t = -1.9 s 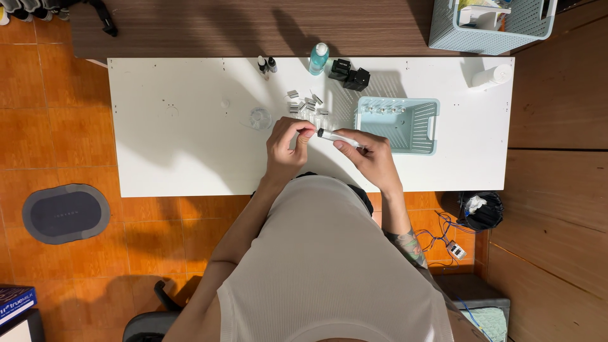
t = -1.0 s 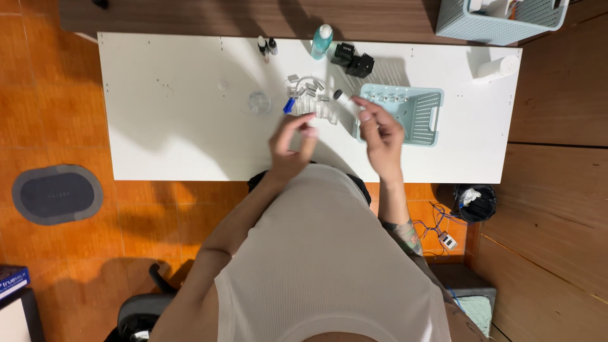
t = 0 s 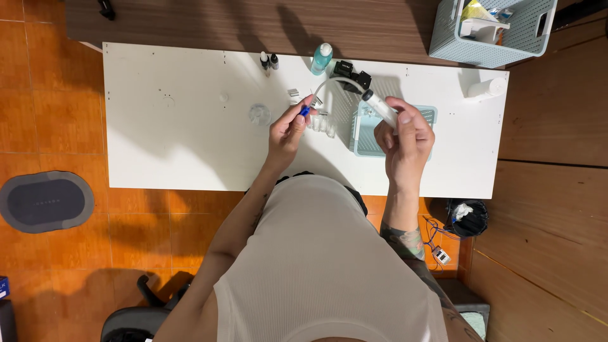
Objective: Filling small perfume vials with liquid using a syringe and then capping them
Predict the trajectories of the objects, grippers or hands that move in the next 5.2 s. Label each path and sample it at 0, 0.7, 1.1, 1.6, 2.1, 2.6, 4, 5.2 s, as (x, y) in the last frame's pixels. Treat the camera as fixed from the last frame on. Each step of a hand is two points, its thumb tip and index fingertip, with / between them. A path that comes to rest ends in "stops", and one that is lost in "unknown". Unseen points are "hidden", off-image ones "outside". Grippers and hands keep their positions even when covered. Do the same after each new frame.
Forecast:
clear plastic syringe: (383, 109) (328, 132) (317, 130) (313, 134) (320, 140) (323, 143) (326, 147) (330, 148)
clear tube with blue connector: (332, 79) (266, 107) (261, 105) (259, 105) (253, 103) (253, 102) (255, 103) (260, 101)
left hand: (301, 117)/(308, 97) (311, 127)/(321, 116) (305, 131)/(317, 114) (300, 134)/(312, 121) stops
right hand: (405, 115)/(389, 101) (341, 140)/(344, 116) (342, 143)/(345, 139) (332, 154)/(340, 151) (344, 163)/(353, 165) (347, 165)/(358, 168) (357, 174)/(366, 177) (362, 178)/(371, 181)

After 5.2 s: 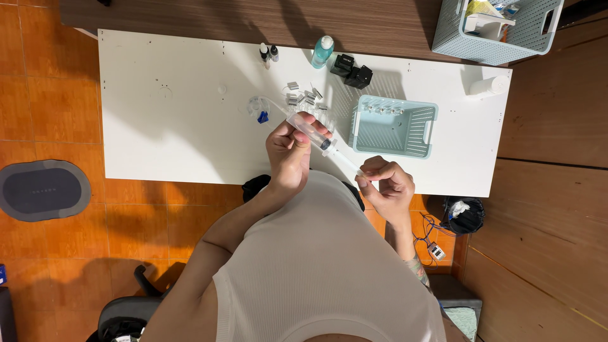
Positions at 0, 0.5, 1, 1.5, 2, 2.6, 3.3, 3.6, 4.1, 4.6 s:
clear tube with blue connector: (257, 98) (253, 99) (256, 109) (258, 104) (259, 103) (263, 103) (270, 108) (310, 118) (315, 120) (310, 116)
left hand: (299, 133)/(312, 120) (297, 141)/(311, 115) (309, 146)/(315, 113) (311, 144)/(321, 118) (313, 144)/(324, 121) (312, 145)/(323, 121) (328, 153)/(337, 127) (326, 183)/(321, 155) (312, 219)/(315, 243) (287, 182)/(293, 192)
right hand: (359, 177)/(367, 180) (352, 179)/(359, 179) (344, 168)/(346, 150) (341, 159)/(335, 158) (341, 159)/(333, 157) (336, 159)/(331, 158) (339, 168)/(333, 133) (335, 152)/(325, 141) (336, 153)/(328, 146) (334, 154)/(327, 148)

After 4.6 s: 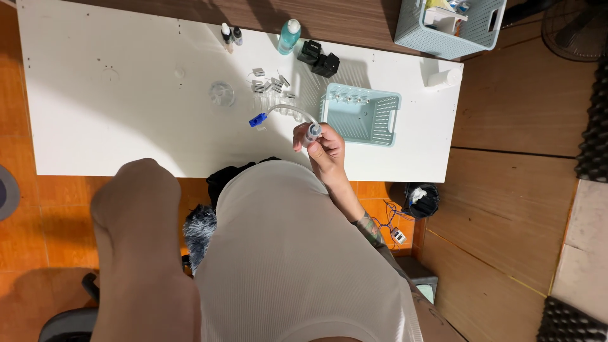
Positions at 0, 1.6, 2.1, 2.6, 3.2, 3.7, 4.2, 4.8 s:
clear plastic syringe: (312, 134) (312, 130) (299, 130) (293, 131) (327, 136) (304, 113) (291, 120) (298, 120)
clear tube with blue connector: (286, 106) hidden (254, 99) (249, 100) (213, 86) (249, 72) (241, 49) (235, 51)
left hand: (261, 176)/(267, 186) (297, 115)/(299, 102) (289, 109)/(295, 110) (280, 105)/(282, 111) (209, 57)/(222, 68) (246, 22)/(264, 29) outside outside
right hand: (311, 145)/(304, 140) (316, 145)/(312, 134) (306, 142)/(305, 122) (299, 143)/(299, 130) (328, 143)/(317, 136) (273, 117)/(287, 104) (263, 120)/(254, 96) (276, 116)/(259, 107)

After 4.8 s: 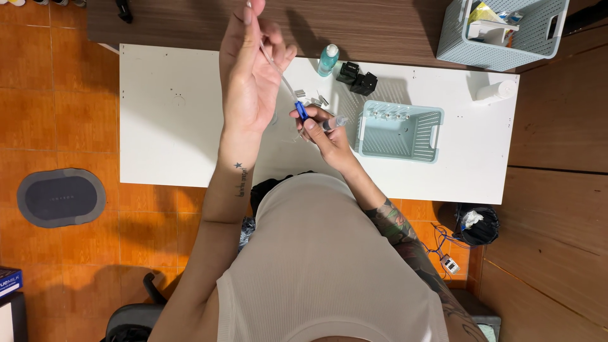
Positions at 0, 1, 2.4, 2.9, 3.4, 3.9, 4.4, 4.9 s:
clear plastic syringe: (329, 125) (328, 124) (333, 120) (337, 114) (360, 135) (360, 138) (364, 142) (374, 153)
clear tube with blue connector: (272, 63) (285, 82) (295, 65) (301, 82) (287, 146) (280, 145) (247, 126) (247, 126)
left hand: (251, 19)/(264, 4) (262, 41)/(277, 33) (313, 104)/(323, 96) (299, 119)/(301, 119) (275, 153)/(279, 153) (270, 150)/(270, 148) (295, 143)/(292, 141) (340, 132)/(334, 128)
right hand: (308, 121)/(294, 115) (307, 120)/(303, 119) (315, 111)/(313, 117) (335, 111)/(326, 101) (359, 127)/(354, 118) (356, 133)/(354, 123) (361, 141)/(363, 132) (373, 157)/(369, 154)

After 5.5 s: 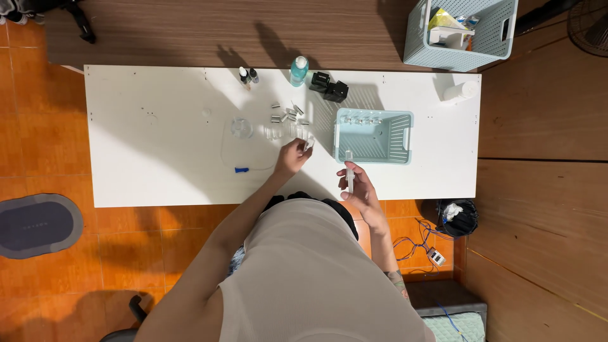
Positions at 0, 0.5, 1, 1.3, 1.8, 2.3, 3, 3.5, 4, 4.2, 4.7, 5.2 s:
clear plastic syringe: (350, 173) (334, 163) (348, 155) (359, 153) (372, 145) (370, 148) (364, 142) stops
small clear glass vial: (308, 143) (277, 145) (285, 141) (299, 133) (306, 139) (304, 142) stops
left hand: (313, 150)/(307, 147) (288, 147)/(282, 143) (298, 140)/(292, 127) (309, 134)/(303, 120) (319, 135)/(316, 119) (319, 138)/(316, 122) (320, 139)/(317, 126) stops
right hand: (342, 195)/(347, 166) (334, 190)/(330, 159) (369, 185)/(344, 147) (379, 187)/(359, 144) (424, 169)/(379, 136) (425, 161)/(376, 135) (417, 149)/(366, 129) stops

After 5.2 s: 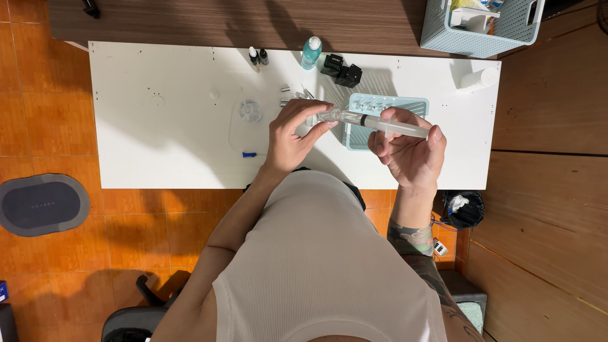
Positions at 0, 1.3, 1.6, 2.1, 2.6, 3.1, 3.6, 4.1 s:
right hand: (438, 129)/(382, 112) (430, 127)/(388, 114) (428, 127)/(389, 114) (424, 127)/(387, 115) (422, 128)/(388, 117) stops

